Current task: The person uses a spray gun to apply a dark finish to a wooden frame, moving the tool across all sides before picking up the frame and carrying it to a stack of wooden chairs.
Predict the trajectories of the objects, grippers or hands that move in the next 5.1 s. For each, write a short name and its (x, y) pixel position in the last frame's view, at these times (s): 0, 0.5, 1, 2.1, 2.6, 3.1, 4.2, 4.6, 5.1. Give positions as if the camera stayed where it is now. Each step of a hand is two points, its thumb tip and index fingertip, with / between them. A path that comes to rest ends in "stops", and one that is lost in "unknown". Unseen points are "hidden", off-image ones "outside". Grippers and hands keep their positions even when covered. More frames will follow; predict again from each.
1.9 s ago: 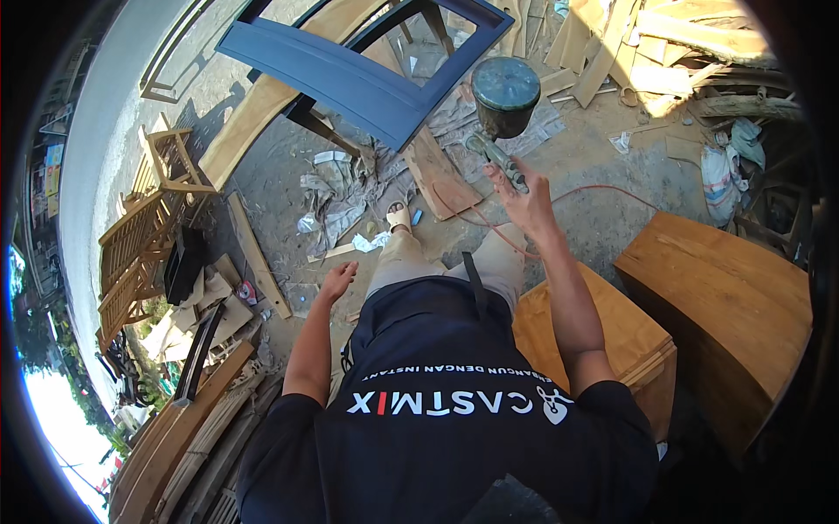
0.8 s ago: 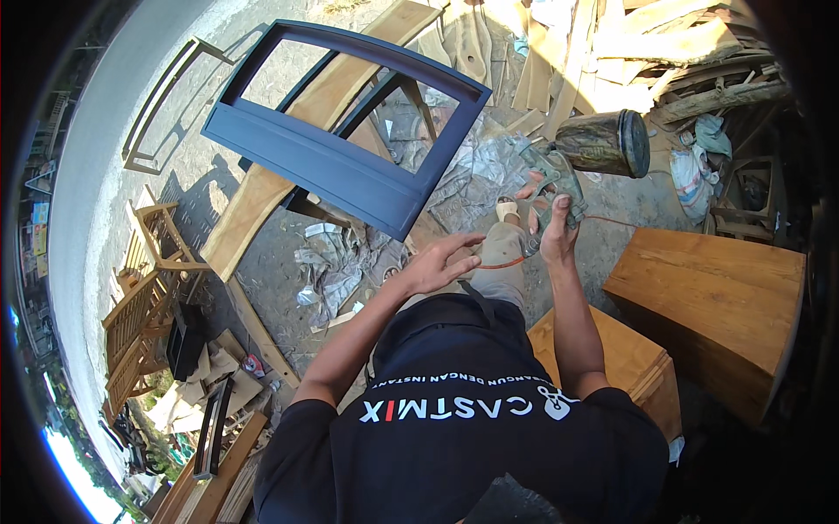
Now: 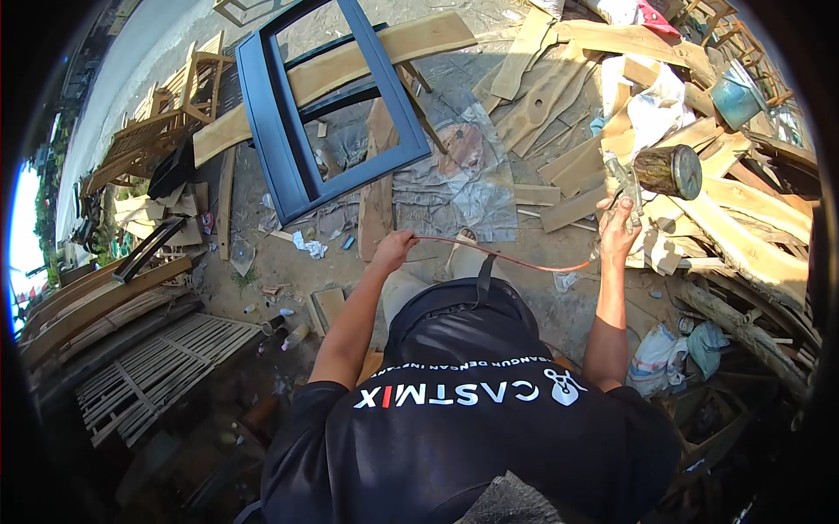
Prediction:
spray gun with paint cup: (642, 179) (521, 143) (491, 63) (444, 58) (422, 1) outside outside outside outside
red air hose: (498, 255) (515, 258) (530, 189) (537, 184) (520, 128) (523, 115) (477, 29) (495, 42) (512, 64)
left hand: (417, 241)/(411, 242) (431, 287)/(431, 286) (468, 267)/(466, 268) (500, 271)/(496, 275) (504, 244)/(501, 247) (506, 226)/(502, 230) (512, 141)/(511, 153) (517, 151)/(518, 165) (520, 176)/(523, 190)
right hand: (626, 195)/(612, 190) (534, 176)/(529, 178) (502, 86)/(493, 90) (463, 75)/(459, 78) (424, 13)/(431, 27) (437, 4)/(433, 18) outside outside outside/(434, 4)

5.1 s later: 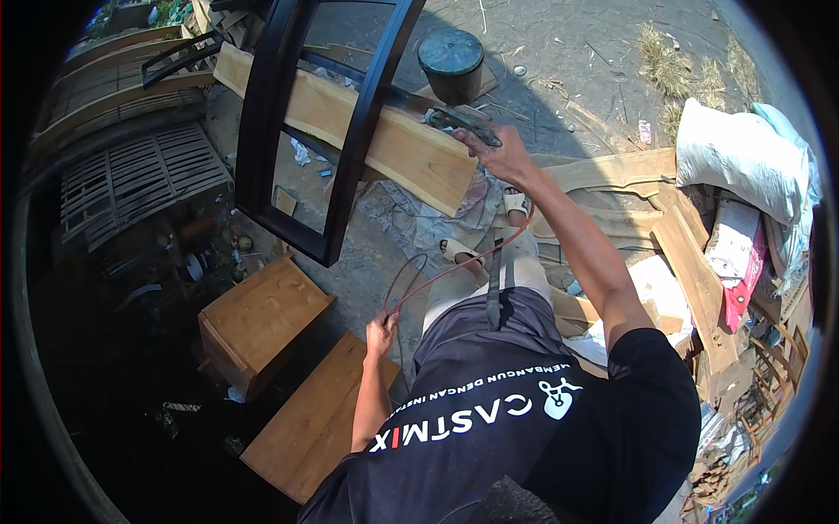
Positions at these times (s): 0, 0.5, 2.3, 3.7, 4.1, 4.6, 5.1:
spray gun with paint cup: (456, 100) (486, 42) (396, 233) (417, 159) (467, 56) outside (443, 57)
red air hose: (469, 259) (479, 236) (406, 328) (417, 303) (446, 258) (466, 207) (467, 246)
left hand: (395, 314)/(392, 319) (402, 308)/(400, 310) (365, 349)/(365, 349) (365, 329)/(367, 329) (377, 311)/(377, 314) (397, 287)/(397, 288) (399, 294)/(400, 294)
right hand: (456, 135)/(463, 138) (475, 67)/(480, 83) (390, 269)/(409, 258) (398, 190)/(426, 192) (443, 84)/(464, 98) (472, 4)/(493, 21) (434, 97)/(460, 97)

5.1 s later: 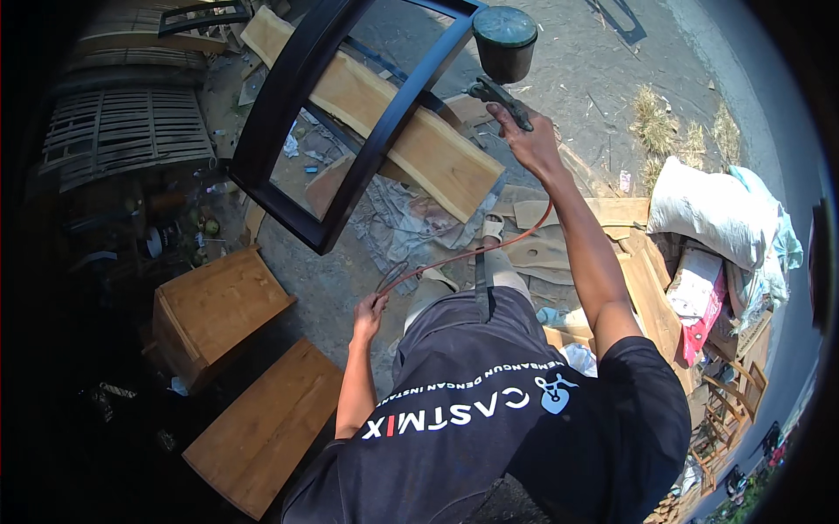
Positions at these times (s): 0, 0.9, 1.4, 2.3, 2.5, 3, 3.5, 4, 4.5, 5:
spray gun with paint cup: (501, 76) (369, 232) (369, 256) (572, 27) (591, 25) outside outside outside outside outside
red air hose: (472, 253) (391, 325) (384, 331) (520, 200) (551, 189) (576, 114) (579, 59) (578, 38) (568, 26) (571, 22)
left hand: (384, 297)/(383, 298) (341, 333)/(341, 333) (335, 336)/(336, 336) (430, 279)/(427, 285) (463, 261)/(457, 266) (521, 194)/(518, 203) (544, 149)/(544, 161) (574, 137)/(571, 148) (579, 135)/(578, 145) (583, 123)/(581, 131)
right hand: (488, 107)/(500, 114) (368, 271)/(391, 266) (361, 293)/(384, 294) (558, 45)/(553, 63) (587, 42)/(575, 53) outside outside outside outside outside

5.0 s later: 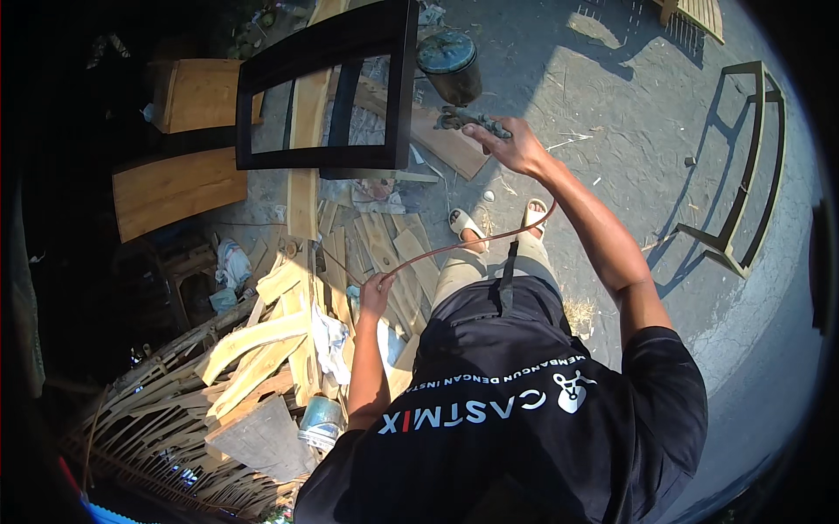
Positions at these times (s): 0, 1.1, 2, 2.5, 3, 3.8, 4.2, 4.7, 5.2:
spray gun with paint cup: (460, 97) (487, 21) (465, 160) (472, 76) outside outside outside (469, 119) (444, 174)
red air hose: (472, 242) (479, 206) (476, 268) (479, 240) (475, 187) (473, 177) (481, 193) (476, 255) (455, 268)
left hand: (392, 278)/(391, 277) (390, 280)/(389, 278) (397, 294)/(395, 294) (395, 287)/(394, 286) (395, 271)/(393, 272) (401, 264)/(399, 264) (404, 268)/(401, 266) (402, 290)/(401, 287) (398, 291)/(397, 288)
right hand: (467, 131)/(481, 140) (480, 38)/(487, 61) (477, 192)/(491, 193) (474, 103)/(485, 116) (469, 13)/(479, 37) outside/(464, 17) (459, 20)/(476, 39) (474, 155)/(485, 155) (453, 216)/(466, 205)

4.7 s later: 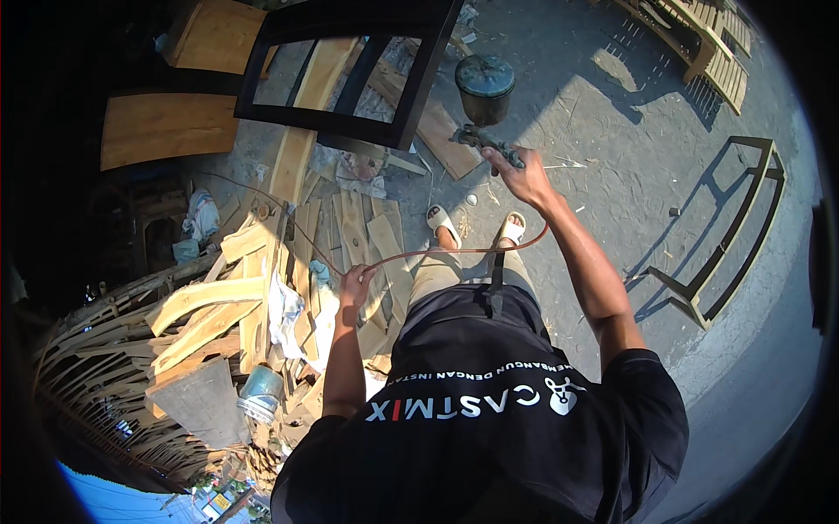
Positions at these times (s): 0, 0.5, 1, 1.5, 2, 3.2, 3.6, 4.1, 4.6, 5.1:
spray gun with paint cup: (485, 118) (446, 164) (451, 183) (361, 178) (385, 179) (242, 110) (241, 70) (231, 85) (223, 91) (244, 27)
red air hose: (456, 250) (432, 259) (405, 287) (365, 290) (365, 298) (287, 216) (262, 185) (238, 183) (230, 185) (227, 143)
left hand: (373, 271)/(371, 268) (368, 271)/(368, 268) (347, 284)/(345, 282) (327, 300)/(329, 301) (328, 299)/(329, 300) (278, 270)/(282, 275) (251, 246)/(255, 249) (225, 208)/(227, 210) (219, 200)/(221, 200) (208, 177)/(210, 177)
right hand: (482, 153)/(490, 156) (446, 206)/(459, 199) (430, 218)/(450, 220) (350, 210)/(374, 209) (363, 207)/(393, 210) (242, 129)/(257, 130) (233, 86)/(255, 89) (224, 105)/(246, 107) (216, 113)/(238, 112) (233, 45)/(260, 43)

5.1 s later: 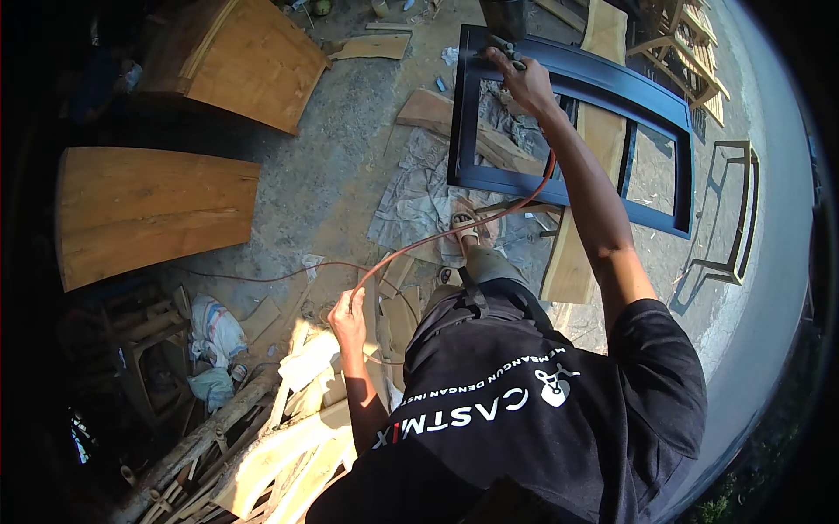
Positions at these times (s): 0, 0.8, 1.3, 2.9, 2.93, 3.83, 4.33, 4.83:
spray gun with paint cup: (505, 33) (517, 49) (538, 62) (648, 114) (641, 111) (586, 83) (681, 98) (659, 85)
red air hose: (459, 229) (434, 194) (388, 164) (458, 90) (451, 89) (432, 32) (507, 16) (505, 1)
left hand: (359, 292)/(358, 290) (327, 207)/(325, 210) (289, 151)/(287, 153) (380, 37)/(377, 39) (377, 34)/(374, 36) outside outside outside
right hand: (489, 53)/(502, 68) (502, 68)/(513, 93) (510, 70)/(515, 99) (630, 100)/(614, 129) (620, 94)/(604, 124) (553, 56)/(546, 93) (657, 75)/(644, 103) (641, 61)/(624, 87)

